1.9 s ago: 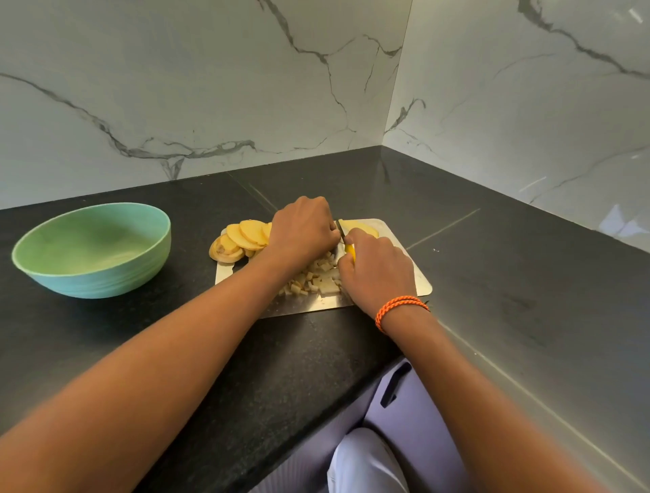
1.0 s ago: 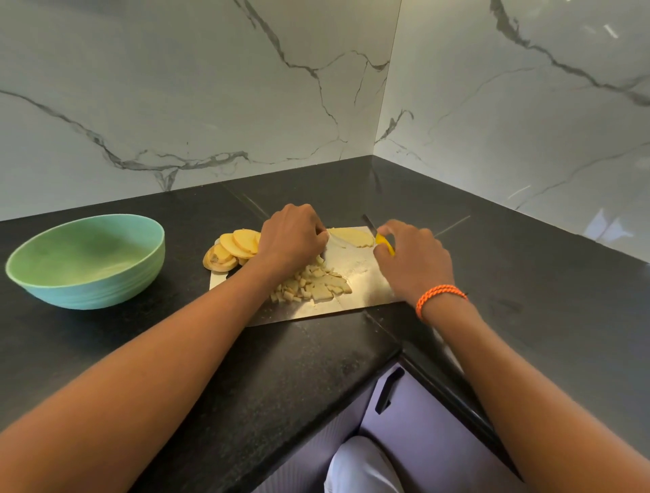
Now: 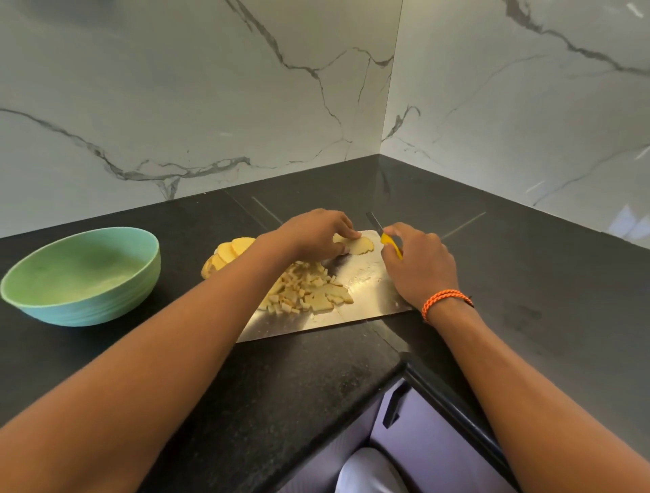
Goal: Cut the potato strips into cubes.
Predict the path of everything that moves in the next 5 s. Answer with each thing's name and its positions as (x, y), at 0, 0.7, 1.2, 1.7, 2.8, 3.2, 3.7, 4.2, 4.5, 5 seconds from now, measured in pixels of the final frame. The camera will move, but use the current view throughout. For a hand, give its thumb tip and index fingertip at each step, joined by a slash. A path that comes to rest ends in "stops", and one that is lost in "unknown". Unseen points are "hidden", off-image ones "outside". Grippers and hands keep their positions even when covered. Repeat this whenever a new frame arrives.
yellow-handled knife: (385, 237) (374, 253) (367, 253) (377, 252) (371, 249) (361, 253) (363, 265) (378, 292) (370, 260) (358, 257)
left hand: (347, 245)/(357, 234) (318, 247)/(325, 233) (329, 247)/(330, 230) (357, 246)/(356, 232) (355, 245)/(342, 232) (353, 246)/(335, 238) (352, 245)/(332, 236) (342, 236)/(326, 237) (355, 249)/(328, 245) (351, 247)/(327, 242)
right hand: (387, 237)/(386, 225) (375, 256)/(378, 253) (368, 256)/(368, 243) (379, 251)/(380, 245) (376, 251)/(374, 244) (368, 257)/(366, 258) (364, 272)/(363, 263) (379, 294)/(373, 271) (376, 267)/(367, 244) (363, 259)/(359, 250)

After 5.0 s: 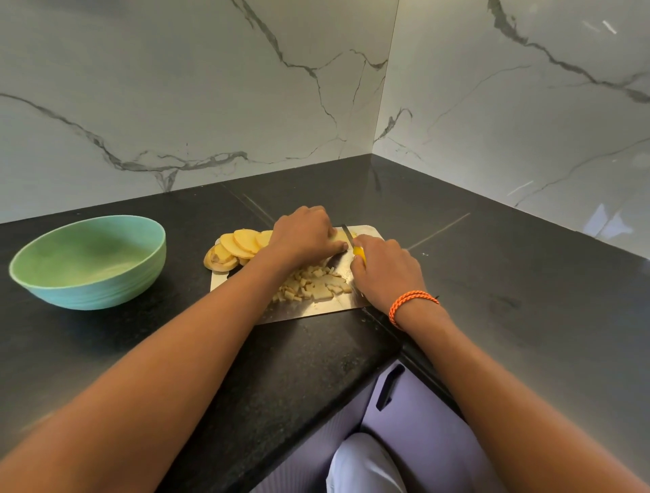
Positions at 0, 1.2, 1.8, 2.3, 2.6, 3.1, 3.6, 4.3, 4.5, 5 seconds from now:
yellow-handled knife: (356, 249) (354, 247) (361, 265) (355, 249) (348, 247) (365, 277) (344, 246) (352, 267) (361, 275) (340, 248)
left hand: (348, 240)/(325, 236) (341, 240)/(328, 237) (342, 240)/(323, 232) (338, 239)/(326, 231) (337, 237)/(327, 231) (335, 238)/(323, 234) (324, 235)/(319, 230) (331, 237)/(320, 232) (331, 237)/(321, 230) (319, 236)/(317, 229)
right hand: (361, 250)/(357, 243) (357, 251)/(351, 238) (363, 267)/(359, 254) (358, 255)/(353, 233) (349, 250)/(348, 237) (364, 280)/(362, 263) (347, 248)/(343, 233) (353, 269)/(349, 255) (363, 277)/(359, 260) (338, 249)/(337, 235)

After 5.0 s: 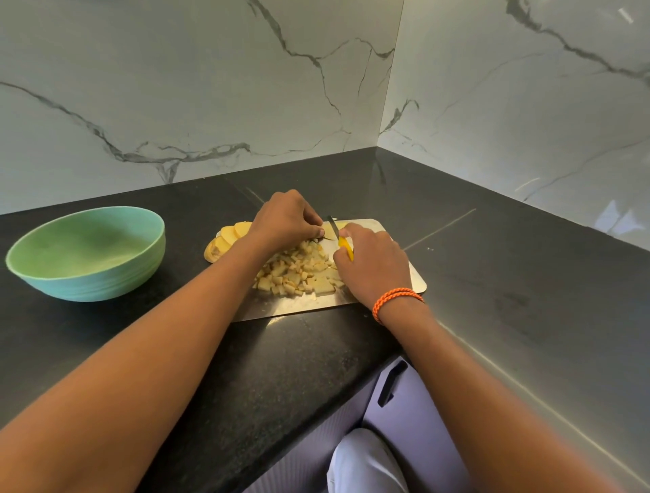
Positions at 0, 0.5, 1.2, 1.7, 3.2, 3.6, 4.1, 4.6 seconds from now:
yellow-handled knife: (342, 241) (338, 243) (357, 247) (337, 241) (379, 228) (384, 233) (368, 246) (397, 244)
potato slice cut into strips: (336, 230) (336, 228) (340, 229) (332, 228) (346, 232) (346, 232) (333, 246) hidden
left hand: (322, 229)/(320, 222) (325, 230)/(321, 225) (322, 226)/(318, 224) (316, 225)/(316, 224) (313, 218)/(326, 224) (318, 215)/(337, 218) (309, 208)/(326, 223) (310, 218)/(332, 231)
right hand: (341, 243)/(340, 229) (338, 241)/(338, 230) (360, 252)/(355, 233) (339, 242)/(335, 226) (383, 230)/(381, 215) (398, 229)/(389, 227) (385, 246)/(371, 240) (408, 246)/(395, 233)

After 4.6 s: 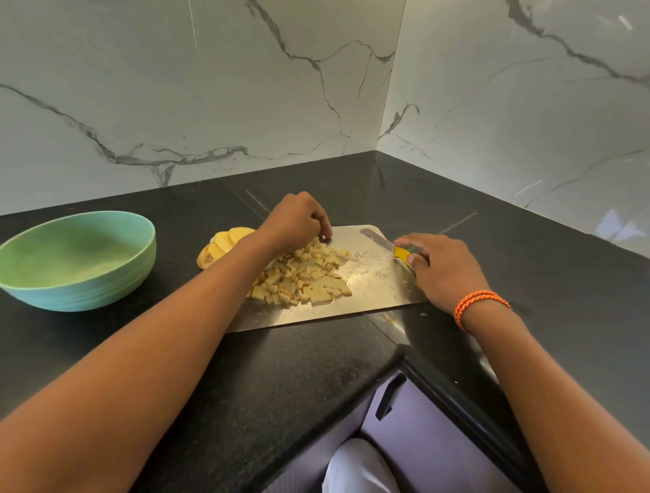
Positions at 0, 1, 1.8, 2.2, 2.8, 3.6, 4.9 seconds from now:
yellow-handled knife: (397, 251) (333, 261) (380, 251) (335, 260) (361, 254) (357, 253) (370, 255)
round potato slice: hidden (262, 239) (262, 239) (262, 239) (262, 239) (262, 222) (334, 243)
left hand: (308, 224)/(330, 237) (320, 215)/(325, 224) (301, 226)/(307, 224) (316, 229)/(322, 232) (288, 225)/(296, 220) (266, 219)/(274, 201) (322, 235)/(324, 230)
right hand: (408, 254)/(394, 240) (348, 261)/(330, 248) (394, 251)/(379, 243) (350, 260)/(336, 250) (377, 252)/(364, 244) (374, 253)/(361, 242) (371, 257)/(376, 251)

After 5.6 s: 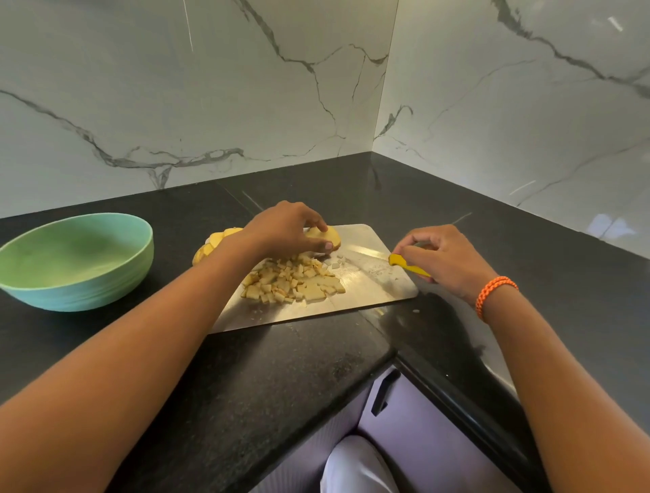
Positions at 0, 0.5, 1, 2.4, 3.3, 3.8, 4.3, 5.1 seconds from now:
yellow-handled knife: (393, 259) (353, 249) (354, 249) (365, 271) (349, 252) (360, 264) (343, 244) (361, 271)
right hand: (397, 249)/(394, 260) (356, 250)/(353, 236) (359, 253)/(353, 238) (367, 273)/(360, 250) (350, 255)/(346, 237) (358, 269)/(355, 248) (344, 246)/(341, 227) (361, 275)/(360, 259)

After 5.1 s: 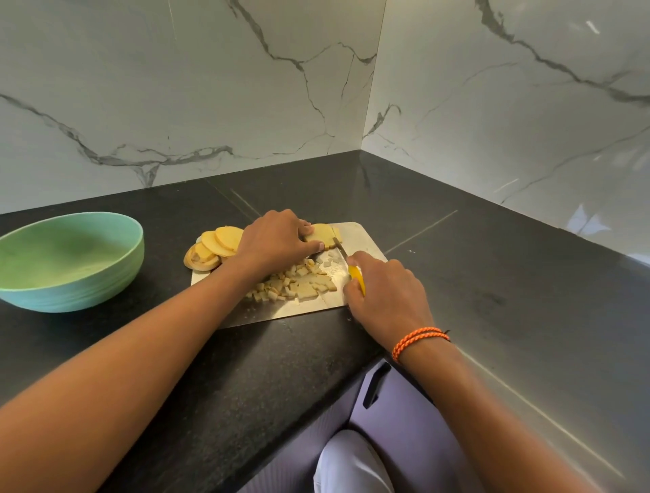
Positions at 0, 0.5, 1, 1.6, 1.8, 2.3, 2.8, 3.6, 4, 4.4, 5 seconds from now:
yellow-handled knife: (351, 267) (335, 241) (341, 260) (336, 244) (331, 240) (336, 256) (348, 268) (328, 239) (329, 248) (351, 274) (328, 242)
right hand: (351, 272)/(350, 256) (333, 244)/(332, 226) (340, 264)/(336, 245) (336, 250)/(333, 230) (329, 242)/(328, 224) (334, 258)/(331, 241) (347, 271)/(345, 251) (328, 241)/(326, 223) (326, 249)/(325, 234) (349, 279)/(345, 259) (327, 244)/(326, 226)

